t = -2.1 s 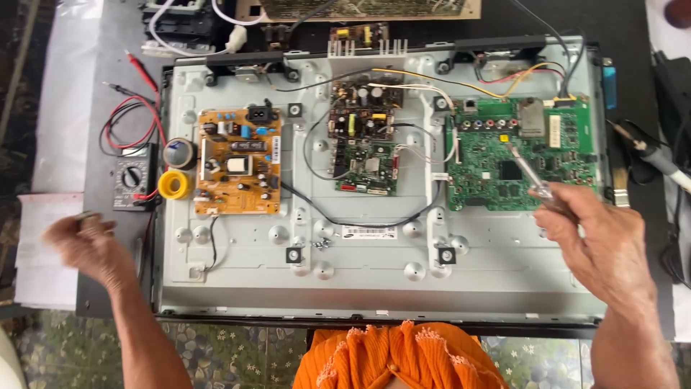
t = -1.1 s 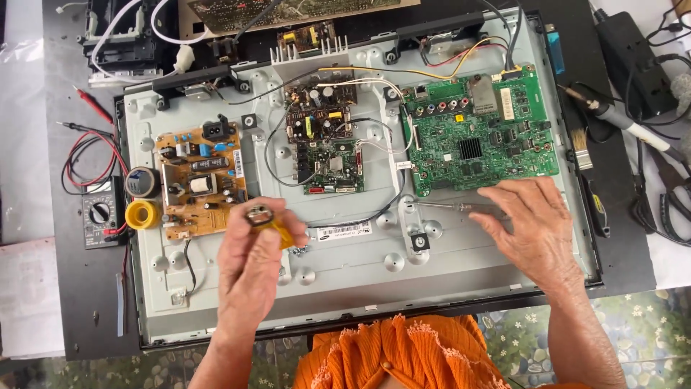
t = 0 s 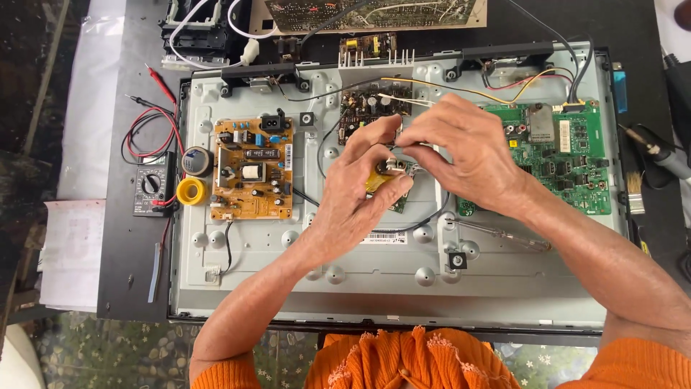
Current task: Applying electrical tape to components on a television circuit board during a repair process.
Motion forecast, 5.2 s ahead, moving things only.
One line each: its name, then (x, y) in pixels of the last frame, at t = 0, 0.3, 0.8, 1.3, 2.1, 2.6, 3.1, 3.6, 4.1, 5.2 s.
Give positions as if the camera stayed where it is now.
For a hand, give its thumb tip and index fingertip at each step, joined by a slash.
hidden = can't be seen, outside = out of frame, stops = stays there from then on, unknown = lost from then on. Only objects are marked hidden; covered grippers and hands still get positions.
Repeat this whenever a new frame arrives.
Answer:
yellow lighter: (382, 175) (392, 160) (376, 125) (381, 135) (344, 162) (341, 151) (345, 134) (354, 133) (350, 134) (343, 136)
thin gray wire: (320, 153) (320, 153) hidden hidden (367, 153) (370, 146) (377, 130) (382, 127) (380, 129) (371, 128)
small green circuit board: (397, 201) (397, 201) (397, 201) (397, 201) (397, 201) (397, 201) (397, 201) (397, 201) (397, 201) (394, 176)
left hand: (408, 176)/(394, 174) (419, 164)/(414, 164) (402, 132)/(411, 125) (409, 138)/(417, 125) (367, 156)/(365, 151) (374, 149)/(370, 144) (379, 133)/(373, 129) (384, 132)/(377, 128) (382, 133)/(378, 125) (375, 131)/(368, 137)
right hand: (400, 143)/(395, 142) (397, 130)/(398, 126) (423, 117)/(422, 98) (399, 133)/(403, 127) (406, 122)/(402, 119) (404, 131)/(397, 128) (391, 128)/(384, 129) (387, 132)/(382, 128) (380, 146)/(375, 131) (378, 144)/(365, 137)

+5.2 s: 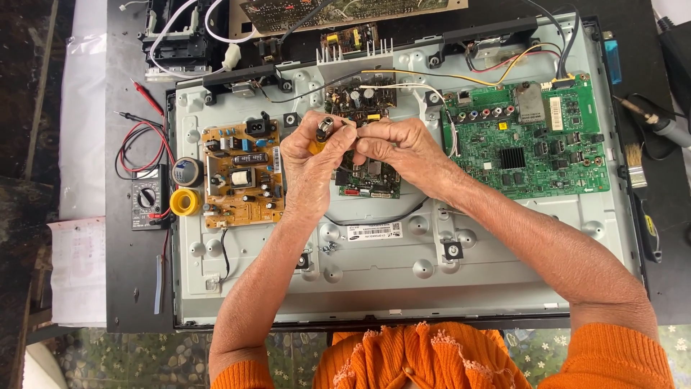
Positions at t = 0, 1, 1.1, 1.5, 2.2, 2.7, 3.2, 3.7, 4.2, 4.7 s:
yellow lighter: (322, 136) (298, 136) (301, 152) (312, 157) (317, 157) (323, 154) (326, 151) (323, 151) (318, 151) (201, 166)
thin gray wire: (350, 125) (336, 128) (338, 125) (333, 122) (338, 131) (341, 137) (342, 137) (340, 138) (330, 121) (321, 143)
left hand: (353, 128)/(347, 135) (325, 125)/(333, 124) (300, 127)/(324, 121) (331, 156)/(331, 148) (333, 143)/(337, 149) (339, 157)/(328, 145) (340, 157)/(327, 144) (338, 157)/(324, 139) (337, 161)/(318, 128) (211, 161)/(208, 151)
right hand: (357, 141)/(344, 136) (351, 153)/(346, 153) (350, 153)/(345, 153) (352, 154)/(346, 150) (353, 157)/(351, 151) (356, 158)/(349, 149) (357, 166)/(356, 148) (353, 164)/(353, 151) (351, 158)/(351, 150) (348, 155)/(345, 152)

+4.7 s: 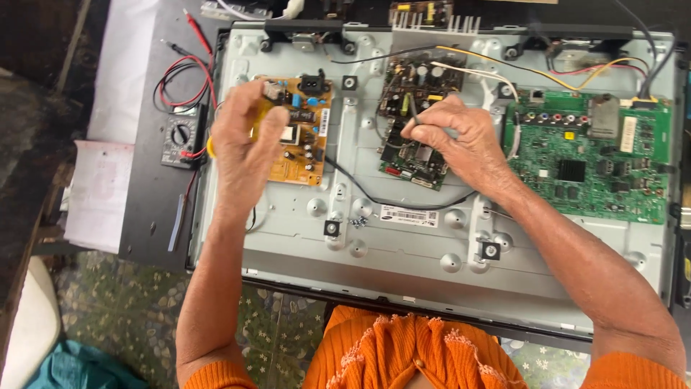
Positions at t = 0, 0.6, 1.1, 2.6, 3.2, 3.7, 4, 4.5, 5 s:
yellow lighter: (262, 109) (200, 189) (285, 222) stops
thin gray wire: (384, 112) (380, 125) (381, 125) (412, 123) (406, 117) (414, 122) (410, 122) (371, 128) (371, 128)
left hand: (273, 106)/(270, 95) (203, 192)/(193, 186) (297, 216)/(281, 203) (415, 127)/(408, 126) (427, 129)/(415, 135) (423, 130)/(417, 128) (421, 128)/(416, 122) (341, 195)/(341, 183) (263, 212)/(258, 209)
right hand: (410, 132)/(406, 128) (410, 128)/(407, 125) (411, 132)/(407, 129) (430, 131)/(427, 119) (543, 209)/(552, 200) (482, 256)/(487, 238) (508, 256)/(514, 238) outside (622, 195)/(618, 192)

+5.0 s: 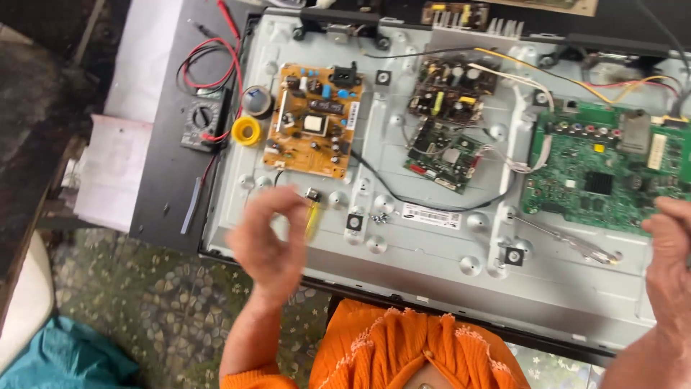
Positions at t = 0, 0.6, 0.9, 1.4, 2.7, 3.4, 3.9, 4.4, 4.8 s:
black electrical tape roll: (257, 102) (258, 101) (259, 100) (378, 112) (429, 102) (445, 91) (440, 93) (442, 95) (445, 103)
left hand: (299, 200)/(296, 196) (276, 103)/(250, 86) (269, 103)/(250, 80) (377, 141)/(366, 83) (416, 125)/(433, 104) (438, 123)/(442, 98) (437, 115)/(441, 99) (413, 109)/(429, 99) (419, 107)/(416, 75)
right hand: (657, 215)/(652, 212) (402, 138)/(393, 148) (397, 127)/(395, 134) (396, 107)/(390, 75) (439, 70)/(434, 70) (453, 76)/(450, 63) (444, 98)/(440, 100) (447, 121)/(446, 51) (450, 121)/(439, 78)

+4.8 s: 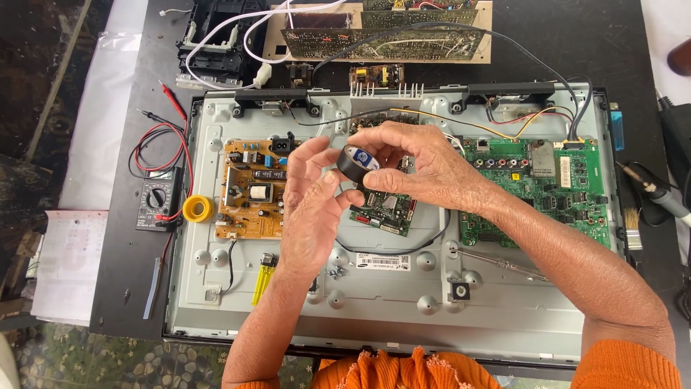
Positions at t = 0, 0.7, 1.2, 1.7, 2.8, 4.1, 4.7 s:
black electrical tape roll: (357, 164) (348, 167) (345, 175) (345, 175) (349, 192) (352, 203) (353, 208)
left hand: (334, 172)/(330, 142) (323, 175)/(335, 152) (330, 176)/(339, 152) (327, 185)/(339, 166) (341, 203)/(354, 207) (338, 207)/(357, 219) (343, 222)/(360, 226)
right hand: (361, 182)/(348, 144) (361, 177)/(351, 152) (356, 176)/(347, 159) (354, 176)/(345, 156) (353, 188)/(340, 172) (358, 193)/(343, 179) (358, 201)/(343, 185)

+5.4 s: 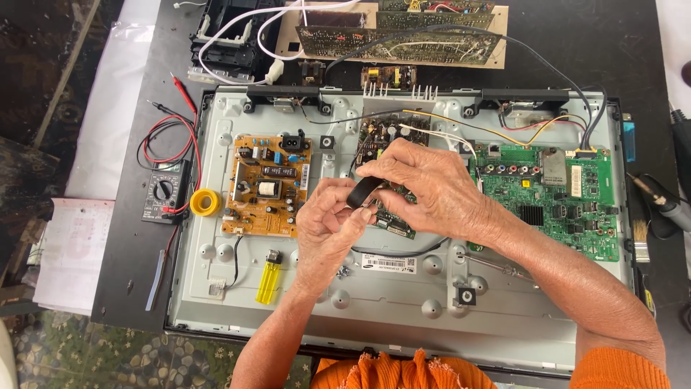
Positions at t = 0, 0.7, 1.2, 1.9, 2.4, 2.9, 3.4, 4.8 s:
left hand: (368, 208)/(368, 201) (376, 204)/(376, 188) (371, 205)/(370, 185) (360, 199)/(355, 172) (370, 204)/(363, 165) (368, 207)/(358, 169) (369, 206)/(362, 169) (372, 207)/(360, 180)
right hand: (375, 188)/(359, 173) (383, 185)/(367, 172) (376, 188)/(361, 176) (378, 198)/(374, 180) (369, 207)/(369, 186) (375, 188)/(362, 180) (361, 181)/(363, 181) (360, 185)/(374, 185)

